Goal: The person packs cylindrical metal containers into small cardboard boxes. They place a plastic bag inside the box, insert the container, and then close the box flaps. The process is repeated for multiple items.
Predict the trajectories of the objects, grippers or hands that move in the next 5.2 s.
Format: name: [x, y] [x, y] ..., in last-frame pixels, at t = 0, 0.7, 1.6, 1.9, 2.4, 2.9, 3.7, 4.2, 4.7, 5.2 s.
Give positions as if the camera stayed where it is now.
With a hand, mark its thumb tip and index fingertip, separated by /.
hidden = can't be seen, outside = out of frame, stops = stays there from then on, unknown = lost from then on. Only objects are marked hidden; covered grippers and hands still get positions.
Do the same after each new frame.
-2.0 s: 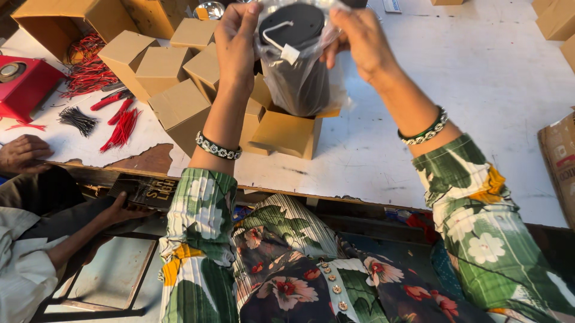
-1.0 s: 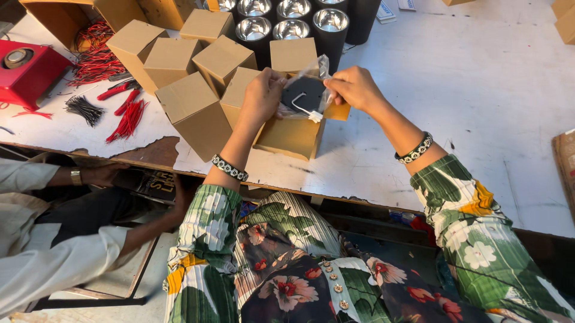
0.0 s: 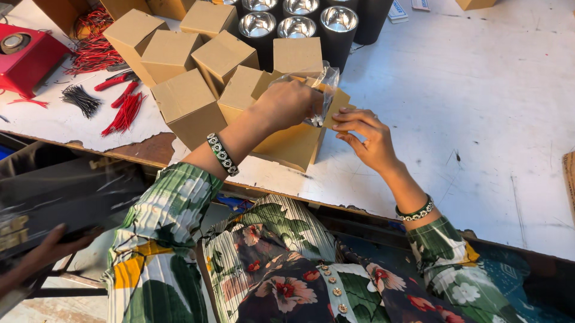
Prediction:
black cylindrical container in a clear plastic bag: [318, 100] [322, 98] [329, 113] [333, 117] [321, 121] [334, 117] [319, 123] [327, 152] [330, 153] [324, 149]
small brown cardboard box: [301, 133] [300, 134] [311, 141] [309, 140] [310, 141] [312, 141] [314, 138] [327, 164] [325, 156] [320, 164]
left hand: [307, 112]/[315, 112] [315, 124]/[316, 119] [318, 133]/[322, 132] [316, 135]/[317, 138] [302, 132]/[306, 129] [322, 136]/[325, 137] [300, 141]/[306, 134] [248, 183]/[248, 169] [315, 176]/[282, 115] [303, 158]/[282, 137]
right hand: [337, 135]/[336, 127] [336, 136]/[335, 127] [336, 144]/[338, 143] [333, 145]/[336, 143] [332, 152]/[338, 147] [333, 151]/[338, 146] [331, 157]/[336, 156] [373, 154]/[364, 125] [333, 145]/[341, 98] [350, 154]/[328, 135]

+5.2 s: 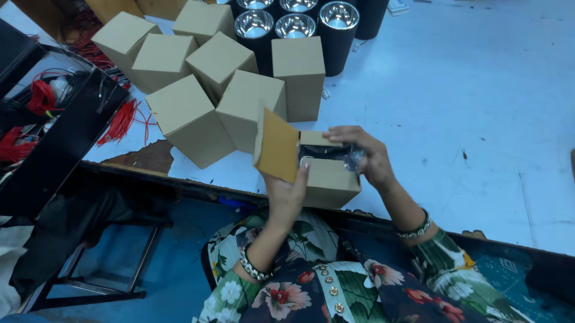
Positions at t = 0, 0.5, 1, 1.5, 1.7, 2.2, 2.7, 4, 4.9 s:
small brown cardboard box: [325, 170] [344, 156] [345, 146] [344, 141] [345, 143] [350, 146] [340, 149] [389, 132] [567, 22]
left hand: [307, 163]/[284, 142] [349, 191]/[338, 151] [349, 189]/[348, 161] [350, 190]/[348, 161] [350, 192]/[350, 164] [352, 196]/[351, 166] [350, 207]/[349, 171] [273, 206]/[271, 195] [290, 207]/[289, 196]
right hand: [356, 161]/[333, 140] [348, 184]/[347, 159] [354, 183]/[365, 167] [352, 186]/[351, 171] [356, 188]/[354, 174] [357, 185]/[368, 168] [354, 189]/[360, 173] [382, 176]/[390, 114] [523, 40]/outside

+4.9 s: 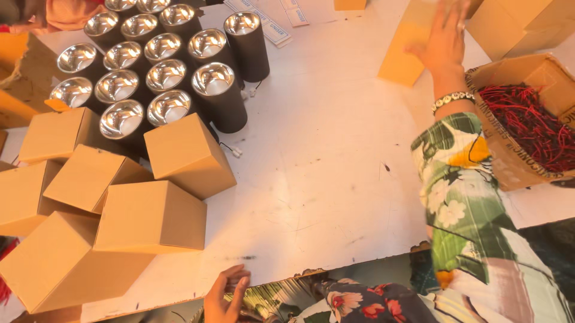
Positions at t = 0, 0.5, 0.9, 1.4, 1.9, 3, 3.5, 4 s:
small brown cardboard box: [410, 45] [410, 85] stops
small brown cardboard box: [189, 157] [189, 157] [189, 157] [243, 170] [211, 262] [240, 257] [307, 255] [273, 259]
left hand: [245, 279]/[242, 266] [249, 275]/[244, 260] [258, 298]/[250, 283] [245, 291]/[235, 275] [217, 234]/[209, 219] [286, 240]/[247, 197] [220, 244]/[221, 212] [274, 282]/[265, 249]
right hand: [394, 44]/outside [337, 116]/[338, 88] [232, 166]/[214, 109] [258, 172]/[267, 127] [277, 236]/[269, 170] [268, 267]/[283, 231] [337, 266]/[355, 233] [298, 271]/[322, 239]

